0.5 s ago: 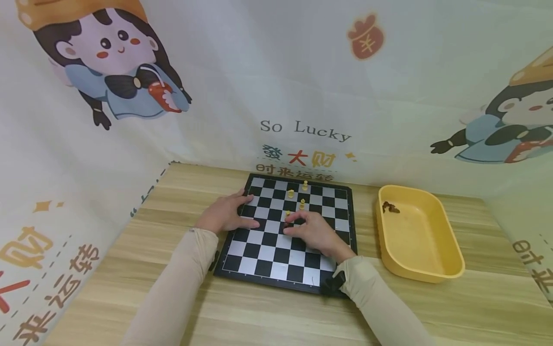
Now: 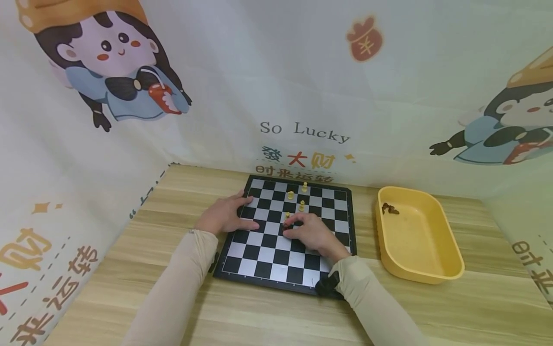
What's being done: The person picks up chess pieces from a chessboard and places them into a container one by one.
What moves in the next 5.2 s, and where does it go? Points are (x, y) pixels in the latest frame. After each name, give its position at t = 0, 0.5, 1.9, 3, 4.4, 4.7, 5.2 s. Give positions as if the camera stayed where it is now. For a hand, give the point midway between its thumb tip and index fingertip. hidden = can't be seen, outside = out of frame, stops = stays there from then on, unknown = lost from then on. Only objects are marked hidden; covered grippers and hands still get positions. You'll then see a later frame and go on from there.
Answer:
dark brown chess piece: (286, 228) (285, 227) (288, 224) (320, 210) (378, 186) (386, 186) (393, 193)
right hand: (276, 225) (276, 224) (280, 224) (311, 210) (361, 189) (370, 189) (376, 194)

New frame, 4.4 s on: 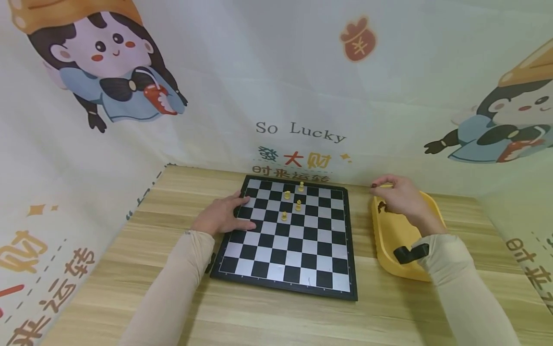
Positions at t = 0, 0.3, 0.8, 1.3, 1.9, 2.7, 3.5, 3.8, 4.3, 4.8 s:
dark brown chess piece: (373, 185) (382, 185) (389, 192) (387, 202) (386, 204) hidden hidden hidden hidden hidden
right hand: (357, 188) (366, 188) (372, 193) (370, 203) (371, 205) (362, 191) (322, 192) (312, 193) (303, 194) (295, 197)

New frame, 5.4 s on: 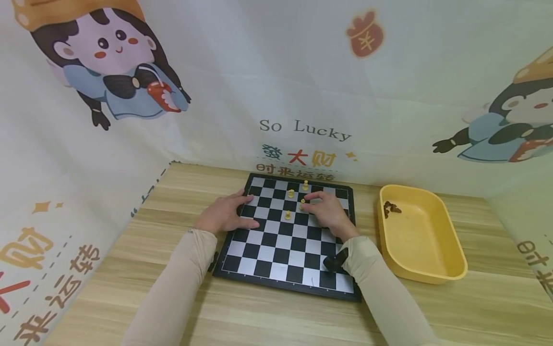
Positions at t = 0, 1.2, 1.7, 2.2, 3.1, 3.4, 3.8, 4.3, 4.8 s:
cream chess pawn: (302, 204) (303, 203) (311, 199) (322, 194) (349, 186) (363, 183) (383, 181) (396, 186) (397, 203)
right hand: (294, 200) (293, 203) (301, 200) (312, 195) (336, 188) (349, 186) (366, 183) (379, 187) (380, 202)

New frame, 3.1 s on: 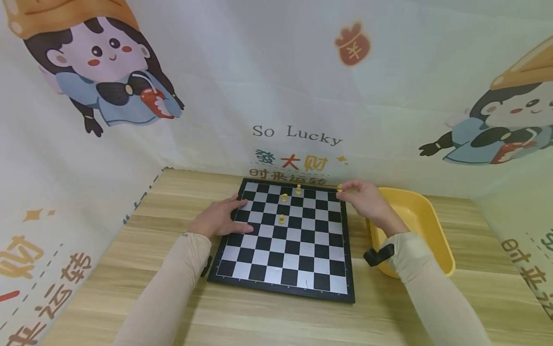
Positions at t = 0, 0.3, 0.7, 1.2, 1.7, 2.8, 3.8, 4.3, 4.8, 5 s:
cream chess pawn: (340, 188) (354, 186) (373, 183) (386, 189) (387, 205) (383, 212) hidden hidden (382, 210) (382, 210)
right hand: (328, 191) (341, 189) (357, 186) (370, 190) (372, 204) (369, 209) (352, 187) (325, 185) (299, 187) (290, 192)

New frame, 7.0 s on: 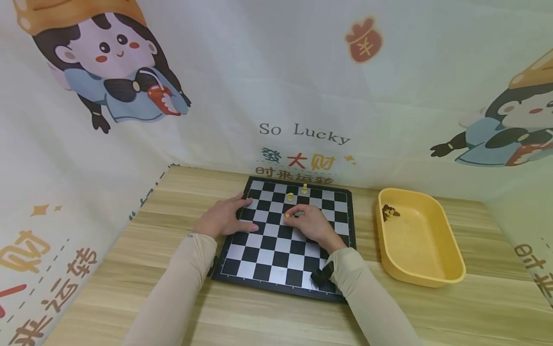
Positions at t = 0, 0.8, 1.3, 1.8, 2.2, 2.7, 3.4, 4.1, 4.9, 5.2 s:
cream chess pawn: (287, 215) (287, 214) (289, 211) (296, 210) (306, 208) (325, 202) (349, 191) (382, 185) (397, 194) (398, 198)
right hand: (277, 215) (277, 213) (279, 211) (286, 210) (295, 209) (312, 203) (334, 192) (363, 187) (378, 193) (379, 198)

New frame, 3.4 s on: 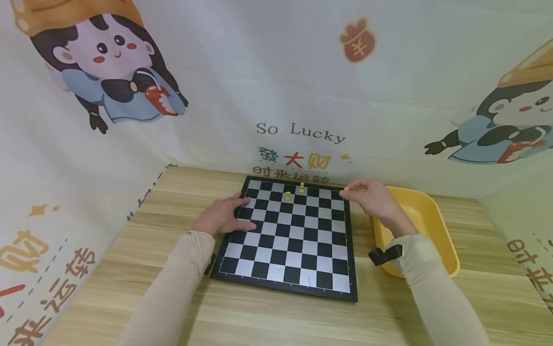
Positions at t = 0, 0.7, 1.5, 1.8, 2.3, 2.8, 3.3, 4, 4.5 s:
cream chess pawn: (346, 189) (378, 183) (393, 192) (394, 196) (393, 204) (391, 209) (388, 211) stops
right hand: (331, 191) (359, 185) (374, 192) (375, 197) (376, 204) (375, 208) (374, 207) (369, 187) (349, 181)

